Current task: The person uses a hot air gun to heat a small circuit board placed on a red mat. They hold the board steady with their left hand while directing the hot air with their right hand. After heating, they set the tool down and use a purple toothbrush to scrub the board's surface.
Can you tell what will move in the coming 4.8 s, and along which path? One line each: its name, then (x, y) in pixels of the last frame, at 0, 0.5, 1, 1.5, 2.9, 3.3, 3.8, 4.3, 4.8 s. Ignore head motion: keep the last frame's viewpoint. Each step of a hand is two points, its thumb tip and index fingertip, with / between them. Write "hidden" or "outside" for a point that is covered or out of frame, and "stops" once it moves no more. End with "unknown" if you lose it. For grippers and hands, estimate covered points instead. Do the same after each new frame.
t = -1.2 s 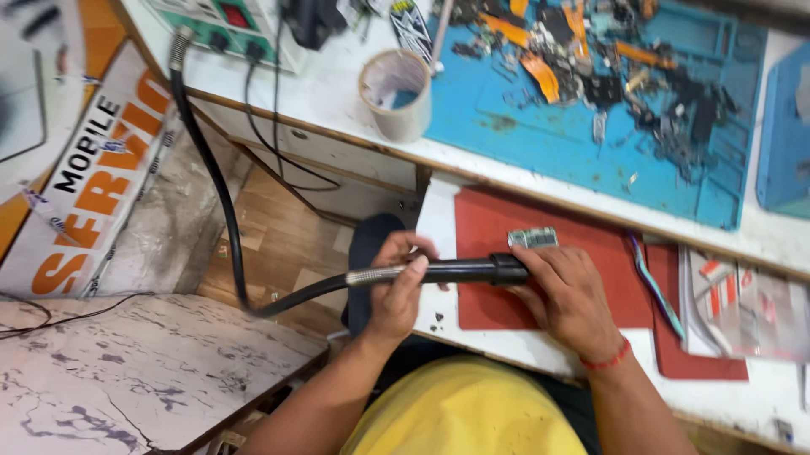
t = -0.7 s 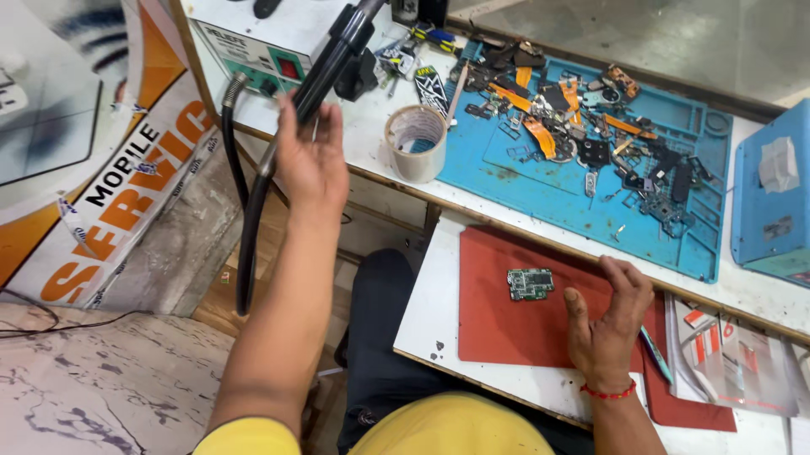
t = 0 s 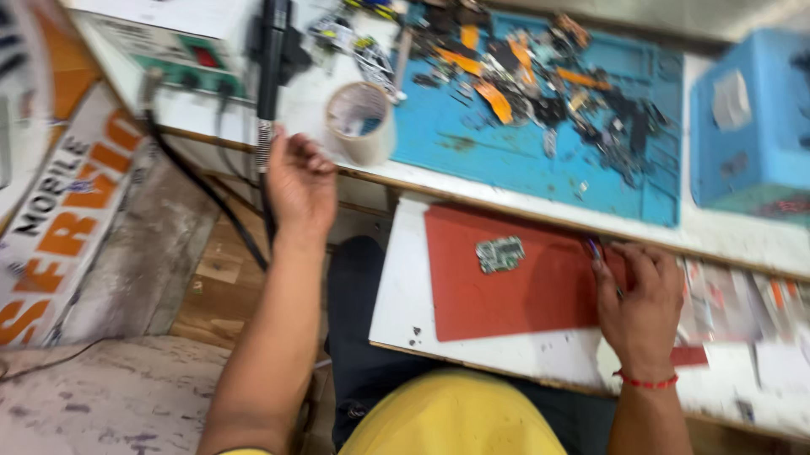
purple toothbrush: (604, 268) (582, 289) (555, 298) (535, 282) (544, 302) (577, 281) (573, 289) (557, 286) (553, 297)
small green circuit board: (500, 254) (546, 266) (546, 257) (545, 258) (581, 271) (609, 263) (637, 296) (636, 281) (609, 271)
left hand: (271, 125)/(293, 139) (522, 297)/(516, 259) (522, 296)/(515, 246) (518, 294)/(514, 240) (517, 311)/(512, 276) (527, 297)/(520, 265) (515, 297)/(511, 265) (524, 288)/(519, 250) (533, 291)/(530, 254)
right hand: (598, 263)/(614, 246) (595, 325)/(595, 303) (583, 343)/(561, 294) (562, 325)/(545, 283) (565, 350)/(549, 301) (594, 329)/(582, 280) (578, 328)/(564, 283) (573, 331)/(553, 284) (586, 345)/(557, 299)

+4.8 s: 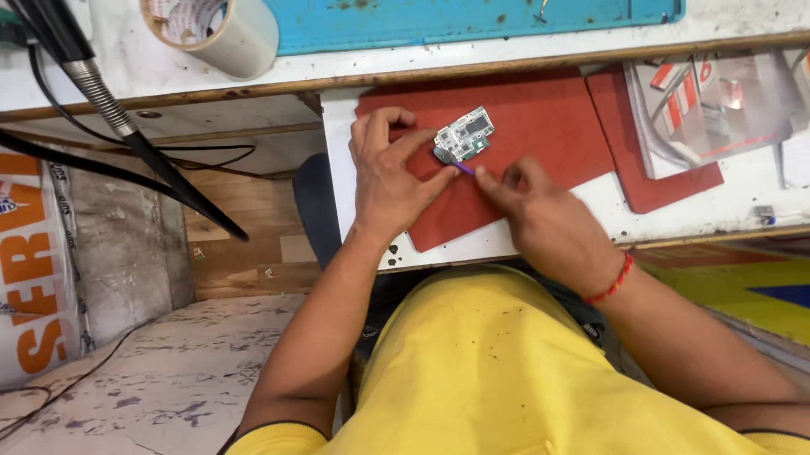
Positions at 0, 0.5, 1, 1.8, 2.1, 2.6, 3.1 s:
purple toothbrush: (471, 172) (493, 143) (471, 156) (470, 165) (502, 143) (493, 123) (487, 137)
right hand: (522, 207)/(476, 172) (526, 176)/(497, 137) (507, 190)/(475, 152) (519, 206)/(478, 167) (537, 180)/(508, 137) (535, 162)/(502, 125) (526, 179)/(490, 138)

